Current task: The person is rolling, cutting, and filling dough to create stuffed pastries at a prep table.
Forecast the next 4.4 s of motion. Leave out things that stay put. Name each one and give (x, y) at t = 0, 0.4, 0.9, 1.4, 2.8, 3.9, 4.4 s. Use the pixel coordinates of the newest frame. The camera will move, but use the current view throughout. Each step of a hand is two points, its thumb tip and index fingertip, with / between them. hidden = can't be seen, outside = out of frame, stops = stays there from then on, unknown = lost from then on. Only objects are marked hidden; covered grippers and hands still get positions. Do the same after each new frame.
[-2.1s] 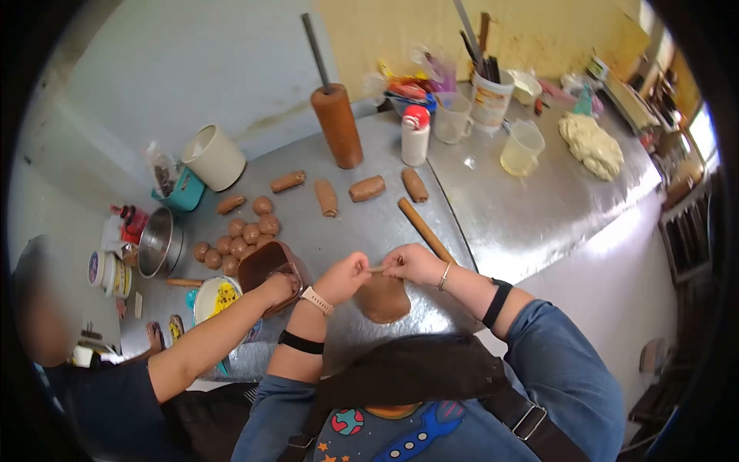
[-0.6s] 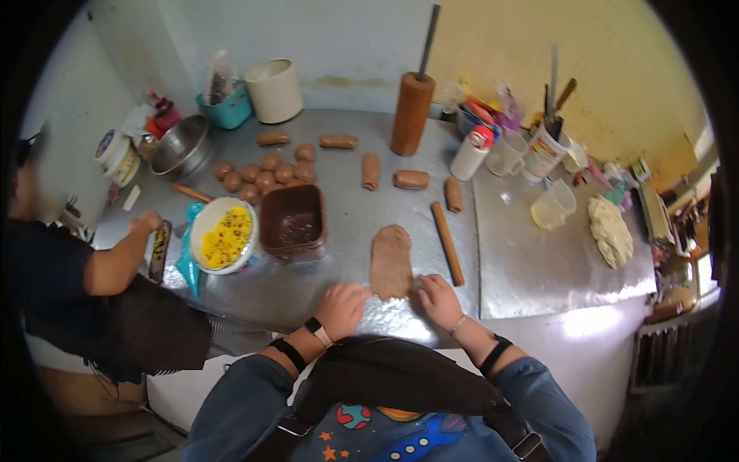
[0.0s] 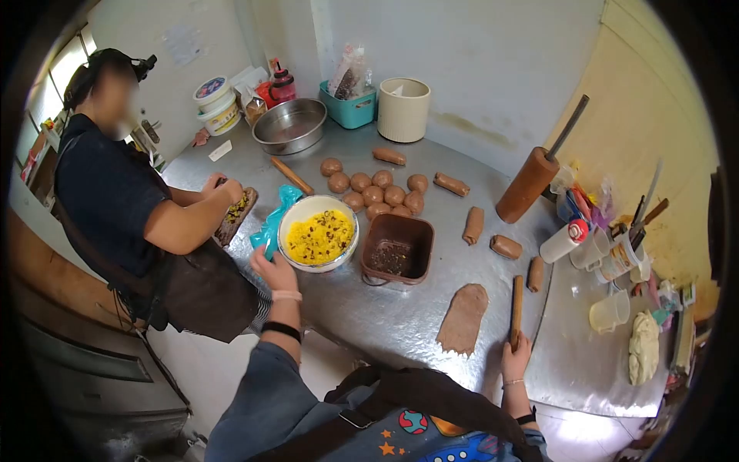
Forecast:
teal piping bag: (274, 222) (280, 209) (276, 166) (528, 324) (491, 339) (483, 344) (500, 352)
left hand: (278, 253)/(264, 246) (280, 233)/(264, 227) (269, 196)/(264, 186) (463, 361)/(471, 358) (405, 321)/(407, 318) (405, 321)/(407, 318) (412, 329)/(412, 321)
right hand: (508, 344)/(520, 331) (508, 345)/(511, 335) (464, 340)/(465, 326) (517, 328)/(516, 301) (489, 311)/(489, 310) (471, 327)/(474, 321) (496, 336)/(497, 328)

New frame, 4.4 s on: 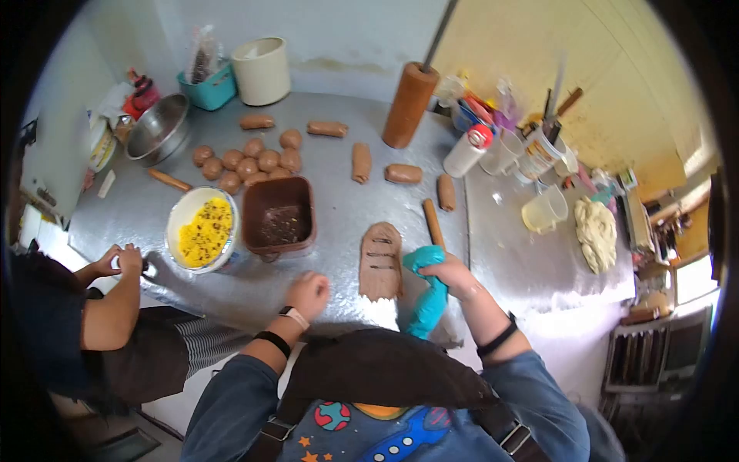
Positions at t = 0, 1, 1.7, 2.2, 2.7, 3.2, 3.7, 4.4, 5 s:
teal piping bag: (428, 289) (237, 247) (263, 272) stops
brown square plastic container: (278, 216) (287, 221) (312, 241) (312, 241) (312, 241) (312, 241) (312, 241) (312, 241) (300, 243)
left hand: (329, 292)/(326, 284) (250, 279)/(234, 261) (310, 261)/(323, 221) (320, 261)/(323, 247) (299, 255)/(300, 253) (408, 283)/(412, 271) (350, 318)/(355, 313) (260, 279)/(263, 274) (217, 231)/(205, 217)
right hand: (419, 271)/(418, 262) (320, 260)/(314, 245) (406, 293)/(408, 273) (444, 300)/(447, 287) (428, 301)/(425, 292) (391, 258)/(378, 259) (400, 246)/(392, 246) (398, 249)/(394, 242) (332, 252)/(320, 221)

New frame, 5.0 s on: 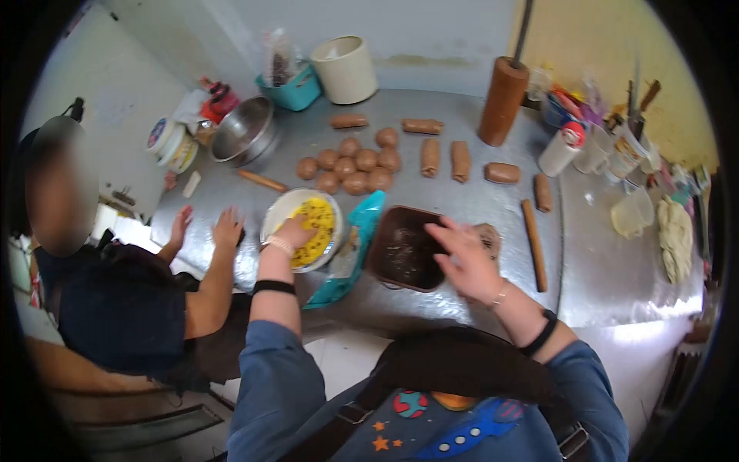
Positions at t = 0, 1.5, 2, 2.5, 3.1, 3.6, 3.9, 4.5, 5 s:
brown dough piece (filled pastry): (488, 240) (488, 240) (488, 240) (488, 240) (488, 240) (488, 240) (488, 240) (486, 247) (489, 261)
brown square plastic container: (408, 248) (415, 251) (415, 251) (415, 251) (415, 251) (401, 216) (394, 209) stops
handful of yellow filling: hidden (426, 211) (473, 244) (481, 251) stops
left hand: (317, 232)/(303, 217) (418, 203)/(426, 196) (472, 243)/(467, 235) (487, 269)/(487, 263) (304, 217)/(289, 214) (427, 248)/(427, 231) (469, 238)/(467, 231) (465, 198)/(466, 196) (465, 250)/(474, 247)
right hand: (441, 259)/(431, 229) (528, 302)/(531, 288) (542, 326)/(545, 314) (540, 319)/(542, 308) (526, 311)/(527, 299) (524, 271)/(521, 262) (499, 234)/(498, 226) (495, 195)/(489, 190) (499, 256)/(494, 246)

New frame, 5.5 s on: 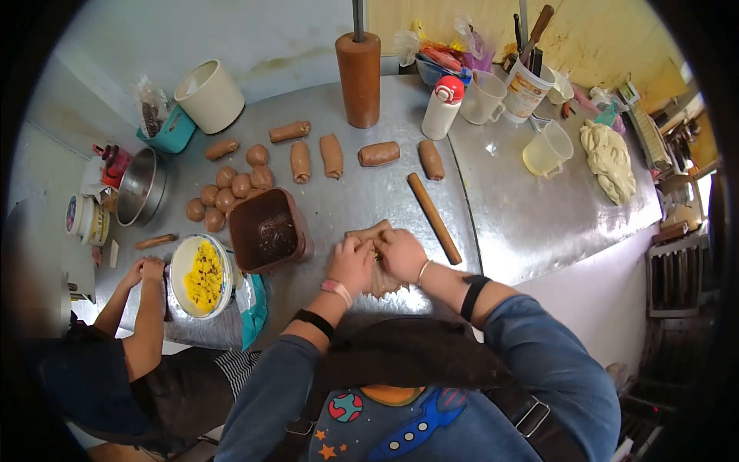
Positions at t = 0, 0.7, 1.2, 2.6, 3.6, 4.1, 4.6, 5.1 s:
brown dough piece (filled pastry): (375, 254) (377, 263) (375, 272) (461, 194) (454, 200) stops
brown square plastic container: (268, 230) (268, 230) (268, 230) (268, 230) (271, 229) (174, 138) (180, 166) (180, 166)
left hand: (363, 256)/(367, 245) (379, 294)/(376, 274) (368, 296)/(364, 279) (320, 308)/(317, 299) (249, 258)/(249, 255) (146, 174)/(153, 172) (161, 173)/(155, 187) (269, 146)/(256, 147)
right hand: (386, 252)/(377, 237) (394, 291)/(385, 272) (388, 278)/(382, 261) (460, 199)/(451, 187) (442, 264)/(441, 242) (441, 263)/(443, 240) (443, 259)/(444, 236) (440, 256)/(443, 234)

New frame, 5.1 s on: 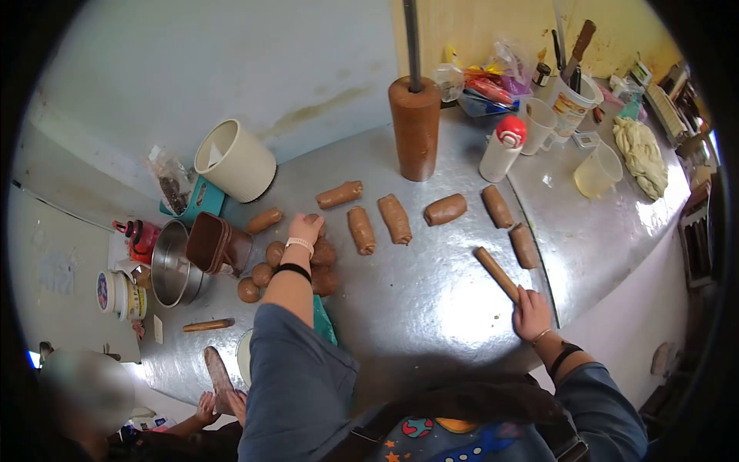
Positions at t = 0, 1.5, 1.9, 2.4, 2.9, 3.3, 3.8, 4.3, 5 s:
brown dough piece: (314, 224) (430, 332) (430, 332) (430, 332) (430, 332) (430, 332) (436, 336) (439, 345) (426, 326)
wooden rolling pin: (500, 277) (444, 350) (422, 305) (417, 295) (431, 335) (454, 382) (476, 269) (496, 266) (496, 266)
left hand: (322, 217)/(306, 218) (421, 369)/(413, 350) (401, 283)/(381, 266) (393, 268)/(372, 252) (409, 312)/(393, 300) (431, 398)/(425, 379) (425, 315)/(419, 308) (415, 341)/(417, 323) (441, 380)/(441, 367)
right hand: (519, 307)/(521, 287) (481, 348)/(471, 333) (438, 275)/(447, 244) (436, 275)/(449, 240) (446, 304)/(450, 277) (489, 381)/(485, 369) (488, 317)/(492, 292) (445, 328)/(441, 316) (465, 375)/(456, 360)

